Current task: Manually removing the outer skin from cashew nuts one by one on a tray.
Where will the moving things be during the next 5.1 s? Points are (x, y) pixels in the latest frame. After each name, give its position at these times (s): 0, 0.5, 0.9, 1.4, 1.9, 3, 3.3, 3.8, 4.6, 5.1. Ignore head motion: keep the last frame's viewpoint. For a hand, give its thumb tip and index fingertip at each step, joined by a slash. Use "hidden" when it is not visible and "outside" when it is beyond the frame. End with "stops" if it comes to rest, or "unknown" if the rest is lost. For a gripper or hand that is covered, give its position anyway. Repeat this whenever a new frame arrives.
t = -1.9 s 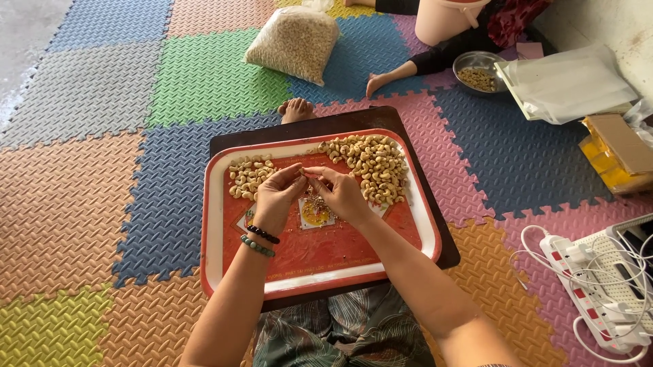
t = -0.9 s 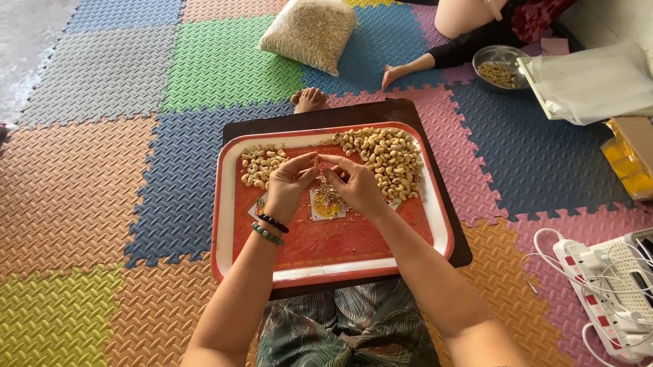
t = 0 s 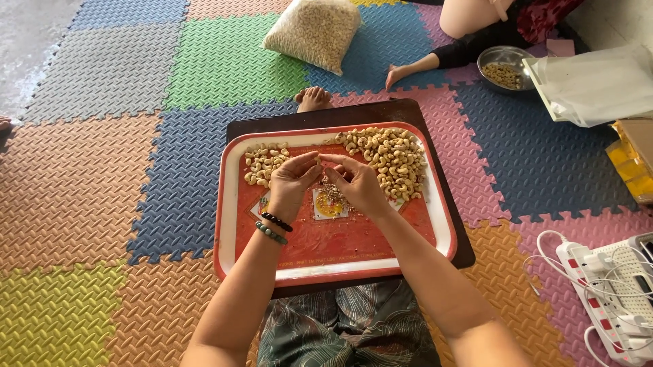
cashew nut: (319, 161) (331, 168) (333, 169) (332, 169) (331, 173) (326, 150) (332, 160) (333, 158) (328, 153) (333, 160)
small dark peeling knife: (342, 171) (350, 182) (351, 183) (352, 182) (349, 184) (348, 157) (352, 169) (352, 166) (352, 162) hidden
left hand: (319, 168)/(314, 152) (329, 176)/(325, 163) (331, 175)/(332, 168) (332, 173)/(328, 164) (331, 175)/(327, 166) (323, 156)/(322, 141) (330, 165)/(329, 153) (334, 161)/(331, 156) (327, 160)/(324, 149) (329, 163)/(332, 157)
right hand: (325, 170)/(321, 155) (334, 181)/(328, 167) (342, 181)/(337, 168) (337, 181)/(331, 170) (336, 183)/(328, 173) (331, 155)/(325, 142) (339, 169)/(333, 154) (342, 170)/(333, 159) (338, 159)/(331, 146) (341, 163)/(336, 158)

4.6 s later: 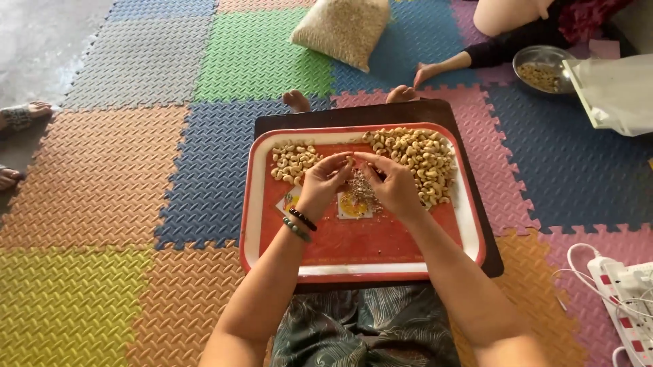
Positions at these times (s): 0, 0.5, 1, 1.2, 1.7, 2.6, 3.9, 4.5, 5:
small dark peeling knife: (375, 170) hidden hidden hidden (360, 158) (371, 180) stops
left hand: (349, 166)/(347, 154) (352, 169)/(354, 163) (322, 162)/(316, 144) (320, 167)/(329, 149) (339, 164)/(341, 158) (348, 170)/(348, 158) stops
right hand: (361, 166)/(354, 154) (364, 170)/(359, 164) (383, 156)/(376, 136) (362, 147)/(352, 128) (347, 168)/(340, 137) (355, 177)/(350, 161) (354, 177)/(348, 163) stops

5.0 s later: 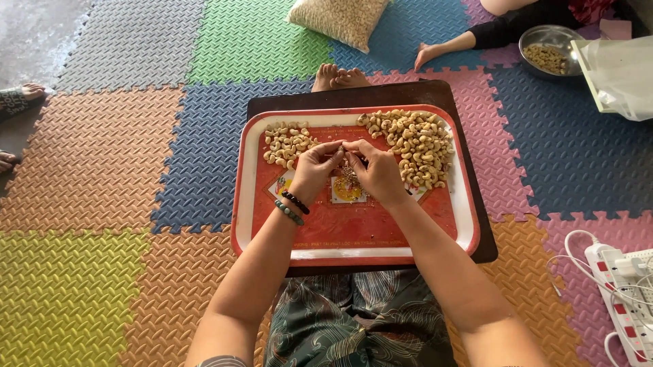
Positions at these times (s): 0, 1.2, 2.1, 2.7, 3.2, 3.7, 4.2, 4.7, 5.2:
left hand: (341, 152)/(341, 140) (335, 146)/(339, 138) (336, 145)/(338, 137) (339, 148)/(339, 137) (339, 149)/(339, 138) (340, 150)/(340, 139) (346, 157)/(346, 147) (345, 159)/(346, 150) (347, 163)/(349, 151)
right hand: (345, 154)/(341, 146) (348, 153)/(343, 141) (347, 159)/(341, 150) (347, 158)/(340, 149) (347, 159)/(340, 148) (347, 162)/(340, 151) (353, 166)/(345, 156) (356, 167)/(347, 157) (359, 169)/(351, 158)

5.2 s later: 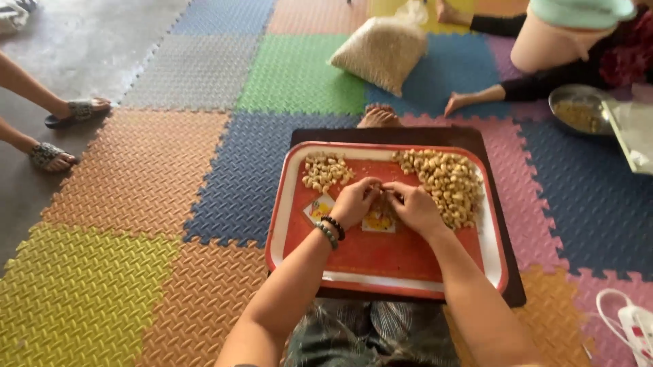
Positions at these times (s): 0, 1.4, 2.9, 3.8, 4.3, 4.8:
left hand: (378, 191)/(380, 181) (371, 181)/(374, 168) (370, 180)/(374, 177) (379, 193)/(382, 187) stops
right hand: (389, 198)/(381, 188) (382, 187)/(380, 173) (381, 187)/(382, 176) (390, 196)/(382, 185) (387, 191)/(384, 182) (386, 191)/(383, 183)

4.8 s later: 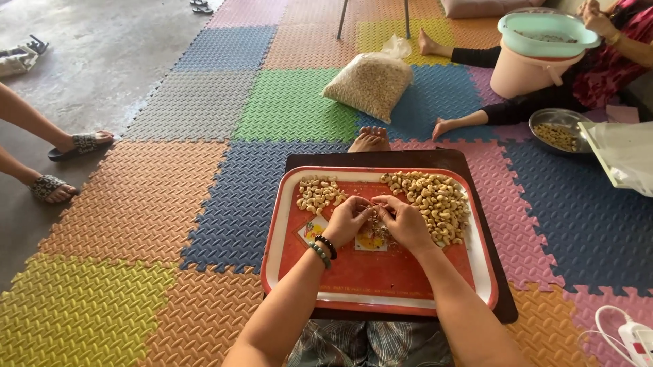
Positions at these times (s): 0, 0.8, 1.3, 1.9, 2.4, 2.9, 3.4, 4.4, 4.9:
cashew nut: (372, 207) (373, 208) (374, 207) (374, 207) (373, 208) (373, 208) (372, 205) (365, 196) (367, 198)
left hand: (373, 211)/(370, 206) (373, 212)/(368, 207) (374, 212)/(369, 207) (374, 212)/(370, 206) (373, 212)/(369, 206) (375, 213)/(371, 207) (375, 211)/(368, 204) (362, 203)/(361, 190) (365, 202)/(364, 193)

